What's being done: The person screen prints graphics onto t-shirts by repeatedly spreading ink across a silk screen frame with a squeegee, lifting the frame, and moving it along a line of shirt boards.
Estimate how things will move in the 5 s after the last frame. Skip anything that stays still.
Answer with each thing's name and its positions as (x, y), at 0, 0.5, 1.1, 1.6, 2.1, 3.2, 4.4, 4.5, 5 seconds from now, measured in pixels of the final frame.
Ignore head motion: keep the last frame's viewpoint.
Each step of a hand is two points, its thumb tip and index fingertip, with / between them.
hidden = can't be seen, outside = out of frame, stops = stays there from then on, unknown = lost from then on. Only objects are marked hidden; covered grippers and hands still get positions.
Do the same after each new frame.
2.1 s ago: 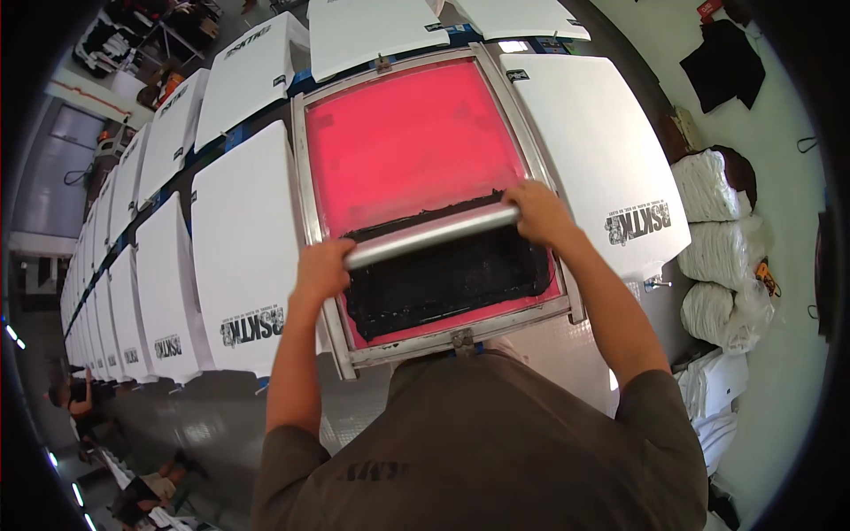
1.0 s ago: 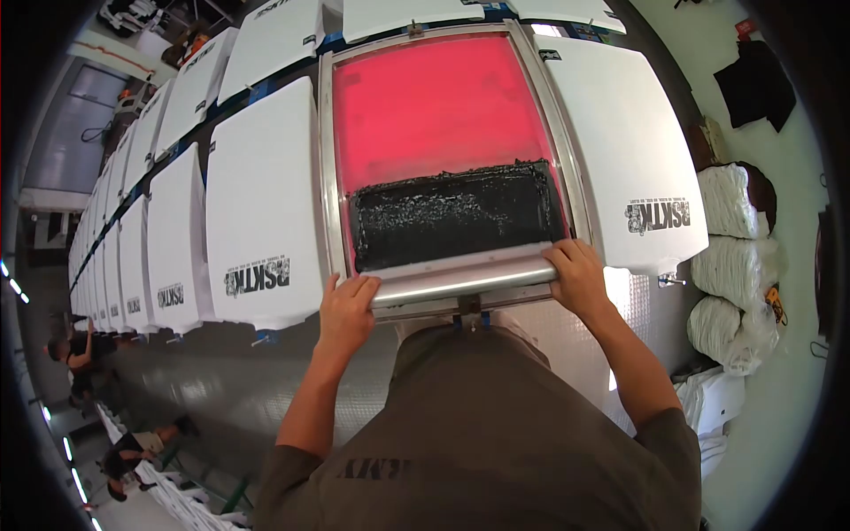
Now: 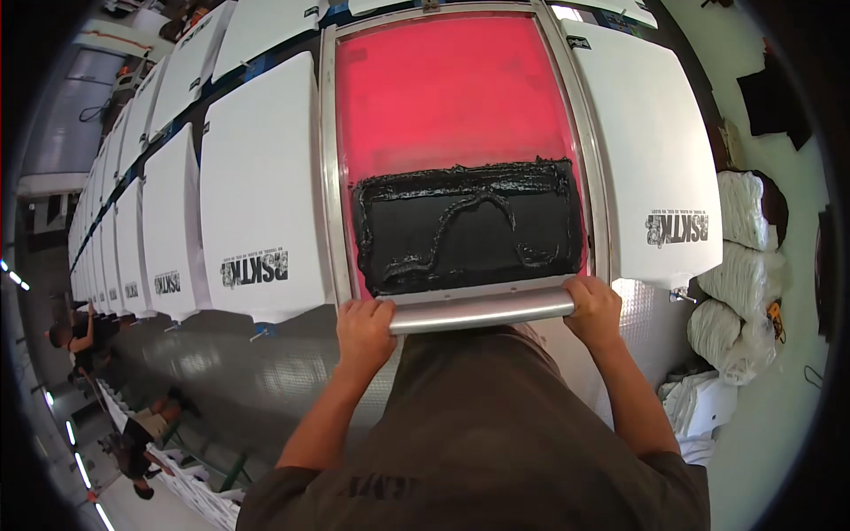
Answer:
pink silk screen with metal frame: (461, 154) (461, 154) (461, 154) (466, 156) (471, 157) (543, 141) (658, 162) (660, 160) (664, 154)
aluminum-handled squeegee: (481, 309) (477, 307) (469, 174) (475, 224) (484, 234) (525, 187) (670, 183) (672, 185) (692, 247)
left hand: (381, 312)/(387, 303) (378, 307)/(384, 300) (455, 194)/(449, 168) (451, 232)/(457, 217) (460, 255)/(461, 235) (417, 218)/(390, 163) (628, 193)/(608, 174) (629, 195)/(613, 176) (647, 260)/(657, 248)
right hand: (573, 287)/(568, 282) (570, 286)/(566, 280) (515, 310)/(526, 304) (476, 333)/(477, 334) (480, 340)/(480, 339) (672, 266)/(655, 272) (733, 232)/(720, 241) (730, 232)/(723, 238) (721, 248)/(721, 241)

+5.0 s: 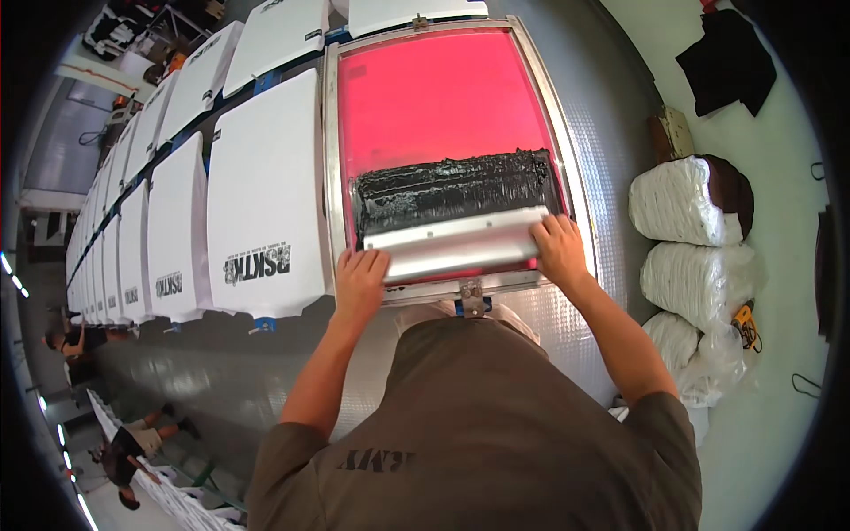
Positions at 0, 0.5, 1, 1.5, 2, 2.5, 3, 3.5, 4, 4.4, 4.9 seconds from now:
pink silk screen with metal frame: (448, 150) (448, 150) (448, 150) (448, 150) (448, 150) (455, 149) (454, 152) (454, 148) (454, 148) (450, 134) (472, 134)
aluminum-handled squeegee: (458, 246) (459, 277) (465, 281) (464, 281) (461, 170) (455, 174) (470, 244) (461, 236) (446, 129) (443, 128) (466, 124)
left hand: (372, 266)/(383, 253) (366, 285)/(373, 276) (371, 286)/(376, 281) (371, 288)/(377, 281) (443, 183)/(436, 159) (436, 187)/(436, 164) (444, 256)/(450, 236) (429, 238)/(443, 225) (414, 141)/(428, 117) (372, 141)/(368, 126) (316, 264)/(344, 283)
right hand: (544, 241)/(536, 231) (552, 256)/(548, 256) (554, 254)/(546, 251) (555, 260)/(547, 254) (530, 183)/(543, 165) (468, 310)/(469, 312) (471, 310)/(469, 311) (470, 315)/(474, 314) (469, 318)/(481, 313) (539, 262)/(548, 255) (617, 207)/(601, 223)

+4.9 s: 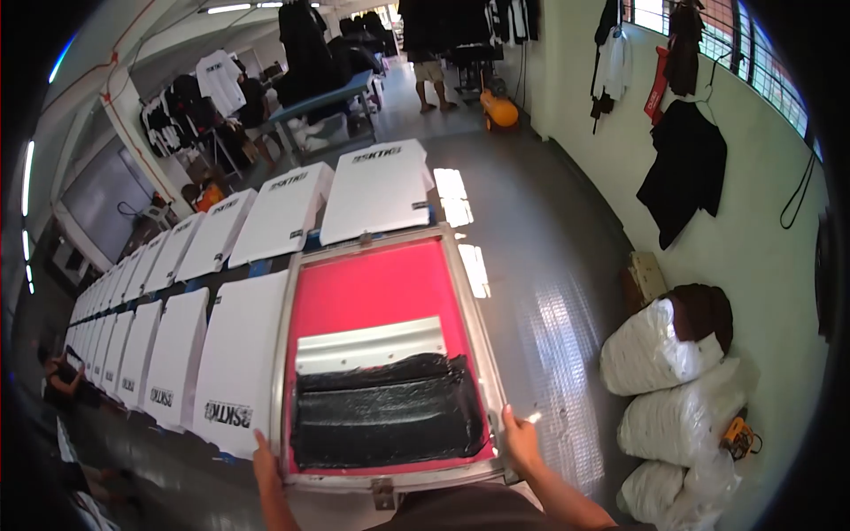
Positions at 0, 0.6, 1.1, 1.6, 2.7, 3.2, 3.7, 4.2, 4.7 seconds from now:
pink silk screen with metal frame: (382, 352) (461, 241) (506, 144) (477, 110) (377, 109) (378, 117) (368, 146) (362, 158) (364, 158)
aluminum-handled squeegee: (371, 346) (461, 220) (509, 119) (475, 94) (368, 108) (376, 121) (370, 149) (364, 162) (365, 161)
left hand: (258, 430)/(280, 448) (332, 360)/(341, 377) (417, 196)/(429, 227) (435, 151)/(440, 179) (421, 129)/(430, 143) (443, 104)/(449, 117) (436, 125)/(441, 139) (423, 135)/(432, 146) (442, 140)/(444, 143)
right hand: (509, 406)/(505, 419) (584, 271)/(577, 286) (597, 165)/(596, 184) (541, 115)/(543, 131) (395, 100)/(405, 103) (346, 123)/(354, 124) (329, 151)/(333, 158) (320, 164)/(323, 175) (329, 78)/(331, 78)

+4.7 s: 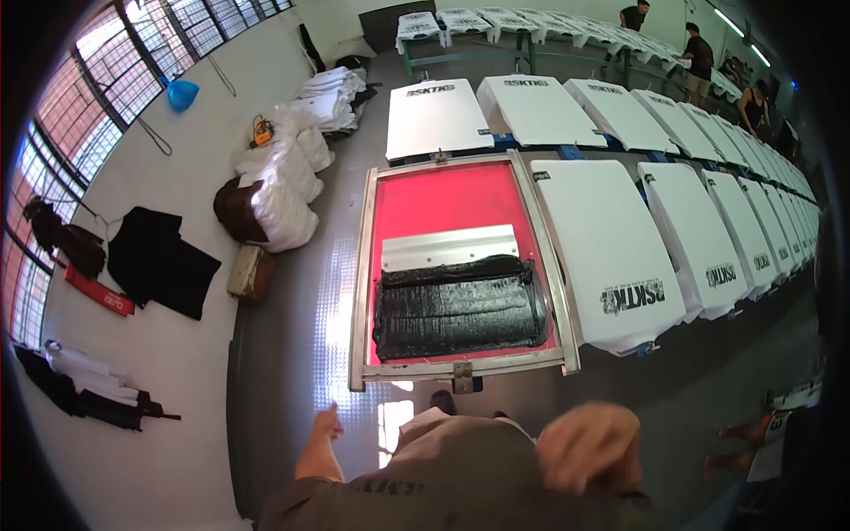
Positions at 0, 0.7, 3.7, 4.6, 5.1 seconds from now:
left hand: (336, 400)/(340, 414) outside outside outside outside
right hand: (578, 469)/(566, 473) (573, 456)/(572, 464) outside outside outside

